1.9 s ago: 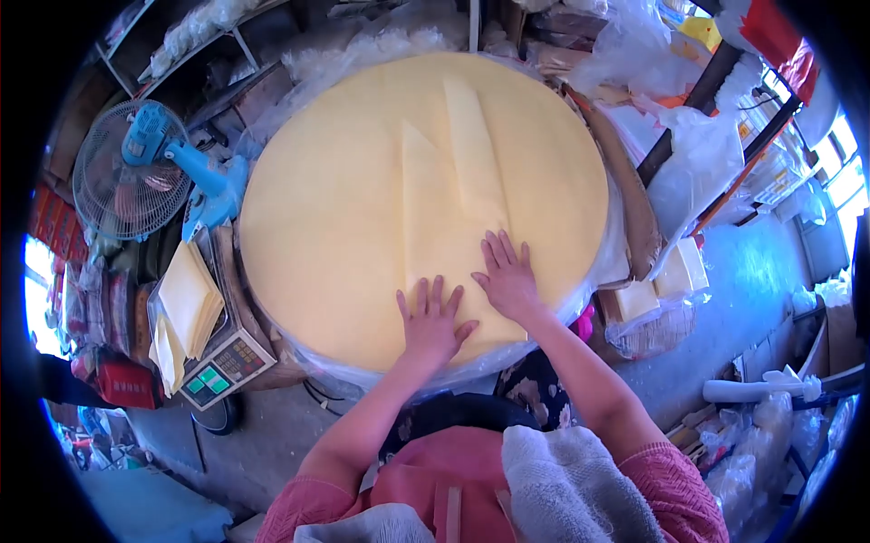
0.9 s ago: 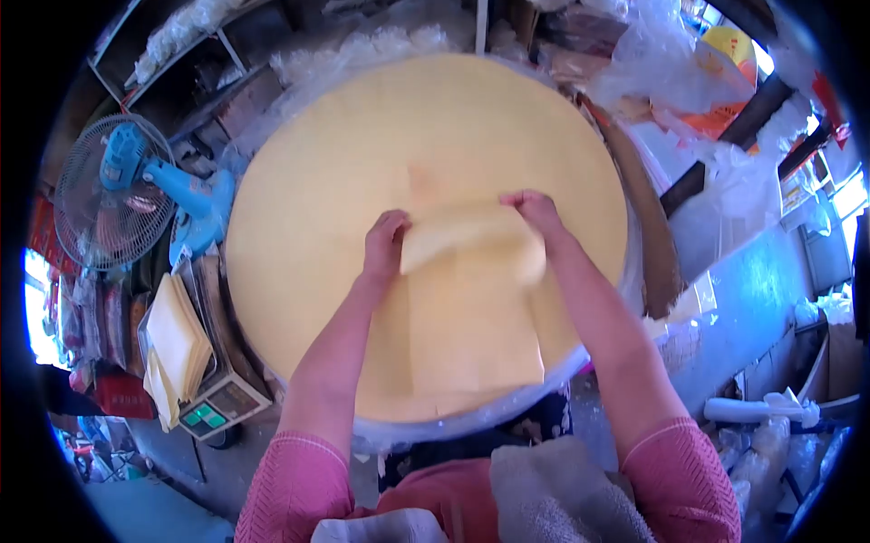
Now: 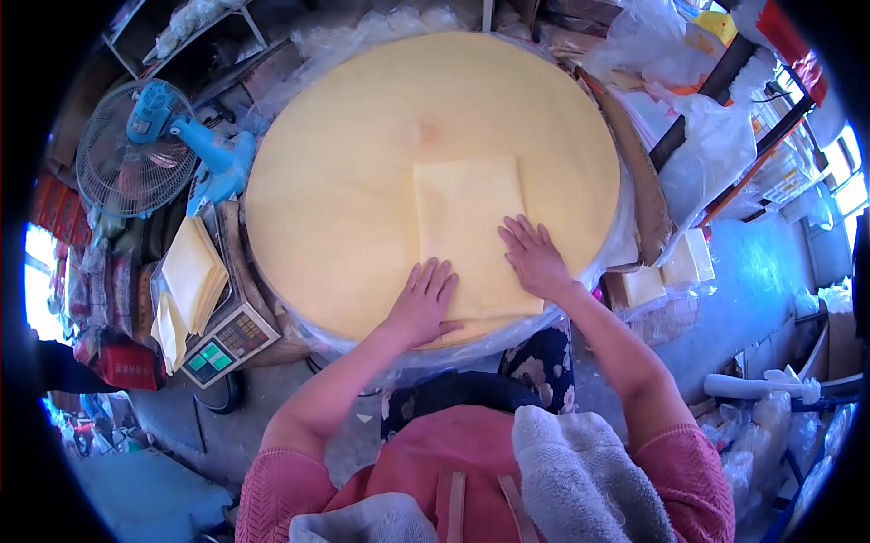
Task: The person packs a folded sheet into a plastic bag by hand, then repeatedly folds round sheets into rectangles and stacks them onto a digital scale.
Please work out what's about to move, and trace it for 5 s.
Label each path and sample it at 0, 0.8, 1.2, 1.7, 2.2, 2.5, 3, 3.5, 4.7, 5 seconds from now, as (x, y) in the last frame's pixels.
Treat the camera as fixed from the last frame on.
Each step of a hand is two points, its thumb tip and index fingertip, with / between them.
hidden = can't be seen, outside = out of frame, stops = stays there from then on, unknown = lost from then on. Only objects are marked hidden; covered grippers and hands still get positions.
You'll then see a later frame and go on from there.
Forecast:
pale yellow sheet: (473, 242) (465, 223) (467, 217) (468, 214) (469, 244) (438, 291) (173, 251) (185, 265) (184, 270) (180, 272)
left hand: (457, 321)/(453, 275) (416, 253)/(410, 249) (424, 242)/(413, 232) (463, 218)/(447, 186) (465, 250)/(452, 214) (429, 283)/(423, 249) (162, 290)/(149, 276) (172, 297)/(170, 292) (178, 308)/(163, 304) (182, 316)/(169, 308)
right hand: (514, 259)/(503, 233) (520, 223)/(529, 236) (517, 216)/(526, 231) (484, 208)/(480, 173) (481, 239)/(484, 200) (456, 275)/(456, 259) (458, 233)/(443, 201) (517, 285)/(511, 258) (296, 294)/(297, 276) (203, 248)/(216, 229)

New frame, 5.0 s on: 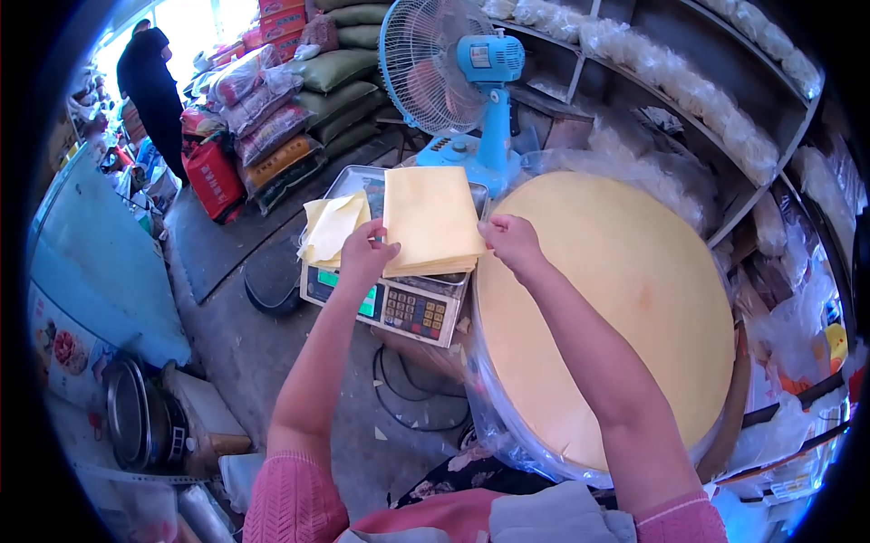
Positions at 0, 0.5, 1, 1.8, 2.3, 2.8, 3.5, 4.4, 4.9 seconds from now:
pale yellow sheet: (431, 214) (412, 154) (419, 92) (424, 212) stops
pale yellow sheet: (612, 310) (612, 310) (612, 310) (612, 310) (612, 310) (593, 326) (598, 320) (598, 277) (600, 324)
left hand: (397, 248)/(383, 224) (394, 175)/(384, 159) (368, 116)/(370, 97) (391, 222)/(378, 212) (397, 243)/(380, 213) (501, 419)/(525, 414) (526, 395)/(537, 380) (555, 347)/(543, 305) (536, 355)/(549, 357)
right hand: (478, 226)/(491, 222) (449, 154)/(448, 148) (468, 109)/(466, 93) (448, 212)/(463, 194) (469, 250)/(481, 226) (541, 425)/(553, 407) (563, 395)/(566, 381) (711, 409)/(716, 386) (671, 473)/(669, 461)

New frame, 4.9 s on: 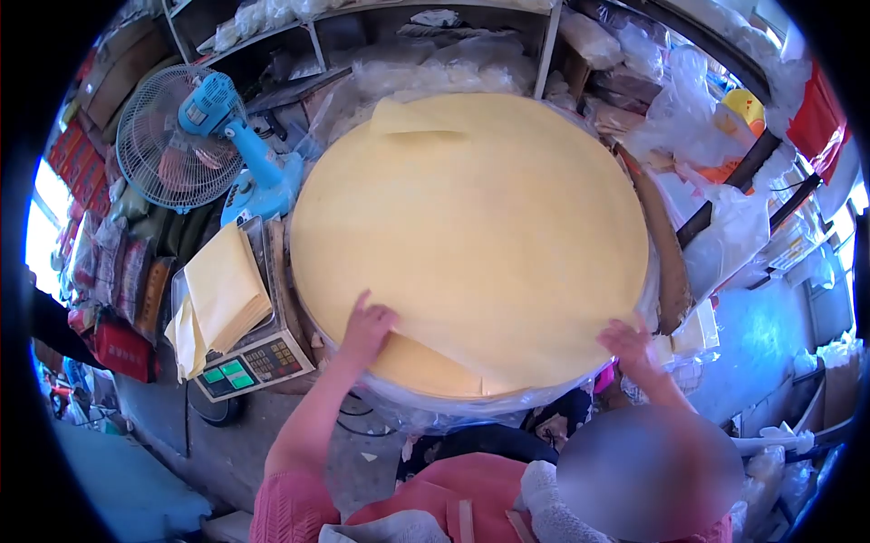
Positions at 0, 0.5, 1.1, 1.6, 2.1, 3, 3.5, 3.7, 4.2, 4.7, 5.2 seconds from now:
pale yellow sheet: (473, 238) (478, 244) (482, 225) (480, 227) (480, 228) (477, 267) (482, 268) (481, 268) (487, 260) (501, 271) (498, 265)
left hand: (383, 327)/(393, 322) (410, 366)/(412, 361) (427, 285)/(424, 256) (457, 307)/(457, 279) (386, 218)/(389, 192) (371, 207)/(380, 198) (473, 237)/(470, 207) (418, 217)/(403, 193) (466, 289)/(477, 263) (457, 335)/(480, 313) (482, 344)/(488, 333)
right hand: (617, 347)/(605, 338) (572, 379)/(556, 363) (598, 312)/(605, 320) (552, 316)/(550, 291) (611, 241)/(608, 216) (632, 257)/(615, 240) (552, 239)/(545, 216) (583, 241)/(578, 221) (617, 270)/(619, 254) (580, 325)/(581, 309) (575, 337)/(555, 328)

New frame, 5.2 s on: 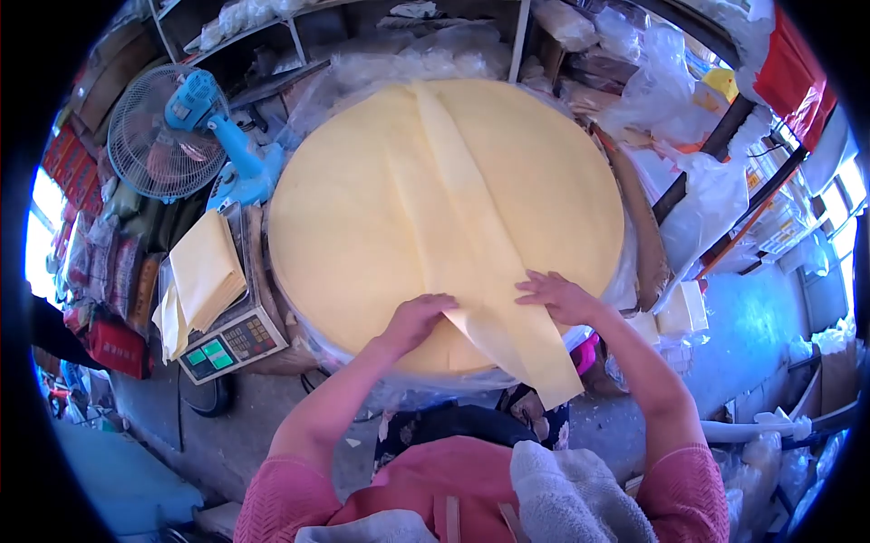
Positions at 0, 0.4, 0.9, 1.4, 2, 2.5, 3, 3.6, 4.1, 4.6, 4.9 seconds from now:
pale yellow sheet: (472, 244) (463, 255) (459, 261) (460, 249) (457, 235) (457, 228) (465, 274) (462, 278) (461, 291) (460, 267) (462, 265)
left hand: (447, 316)/(453, 306) (426, 334)/(422, 341) (426, 333)/(419, 341) (427, 332)/(419, 343) (447, 315)/(445, 286) (416, 208)/(412, 201) (428, 281)/(425, 252) (457, 335)/(450, 295) (430, 355)/(442, 333) (412, 298)/(407, 287) (446, 265)/(433, 226)
right hand: (543, 310)/(522, 300) (509, 327)/(516, 318) (498, 267)/(507, 275) (500, 255)/(501, 244) (497, 264)/(496, 244) (497, 202)/(499, 196) (513, 255)/(522, 243) (508, 300)/(490, 271) (519, 324)/(497, 305) (504, 277)/(516, 285) (500, 275)/(514, 273)

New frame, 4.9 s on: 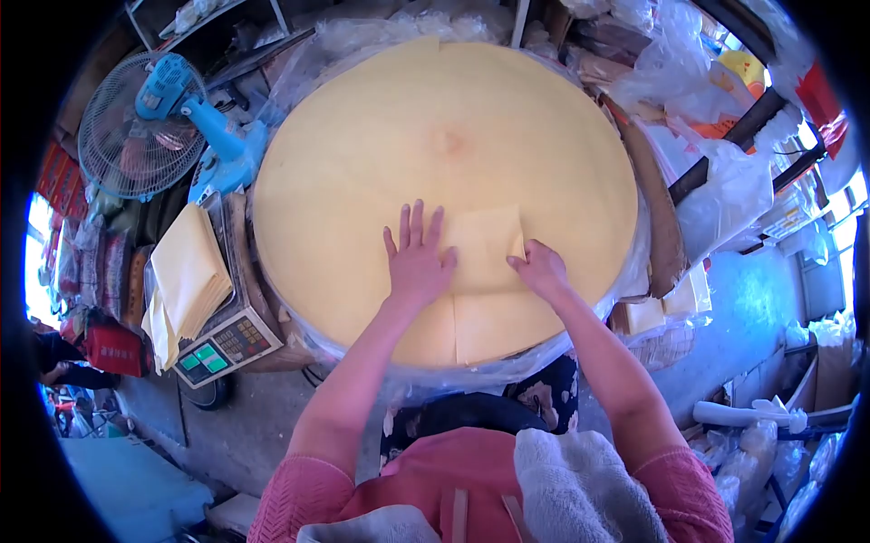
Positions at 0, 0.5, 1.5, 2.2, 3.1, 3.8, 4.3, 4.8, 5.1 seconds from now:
pale yellow sheet: (469, 251) (465, 252) (459, 291) (344, 263) (210, 288) (183, 260) stops
pale yellow sheet: (446, 183) (446, 183) (446, 183) (446, 183) (446, 183) (446, 183) (443, 215) (441, 214) (433, 201)
left hand: (451, 252)/(436, 209) (463, 244)/(442, 211) (428, 323)/(412, 292) (304, 345)/(297, 305) (207, 335)/(179, 300) (172, 290)/(158, 277) (407, 373)/(421, 360) (424, 406)/(438, 392) (389, 355)/(383, 331)
right hand: (509, 261)/(525, 257) (481, 247)/(481, 215) (473, 307)/(475, 287) (363, 283)/(365, 251) (318, 283)/(330, 246) (485, 316)/(480, 297) (482, 351)/(482, 347) (445, 358)/(446, 351) (434, 326)/(431, 318)

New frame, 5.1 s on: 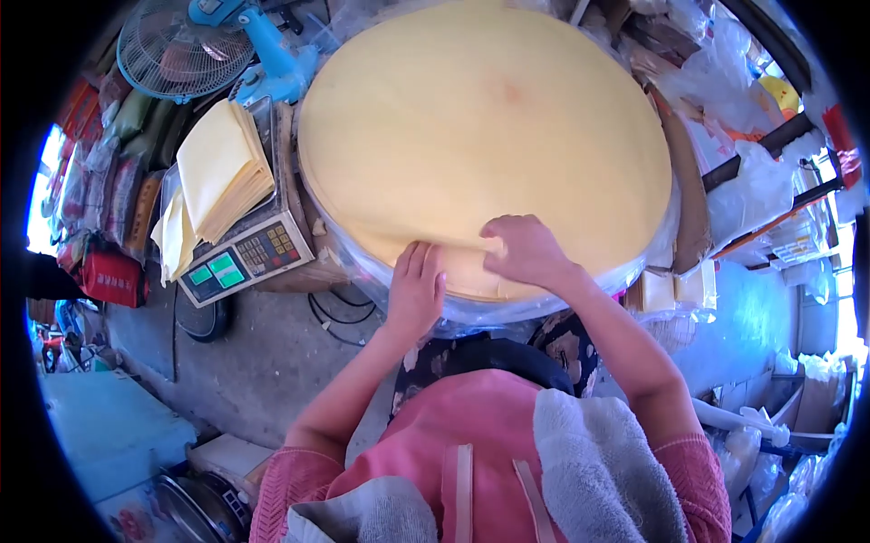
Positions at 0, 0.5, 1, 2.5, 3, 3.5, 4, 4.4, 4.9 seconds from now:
pale yellow sheet: (485, 143) (471, 62) outside (562, 70) (547, 71) (563, 73) (570, 66) (561, 85) (609, 68)
left hand: (439, 275)/(439, 246) (448, 263)/(448, 231) (391, 191)/(343, 165) (421, 148)/(419, 120) (430, 86)/(435, 59) (423, 63)/(426, 53) (442, 98)/(462, 77) (495, 114)/(494, 86) (509, 178)/(525, 151)
right hand: (493, 248)/(490, 240) (531, 43)/(530, 45) (672, 188)/(657, 172) (606, 204)/(604, 182) (624, 142)/(626, 123) (667, 152)/(664, 142) (653, 185)/(635, 160) (565, 143)/(559, 122) (641, 175)/(644, 162)

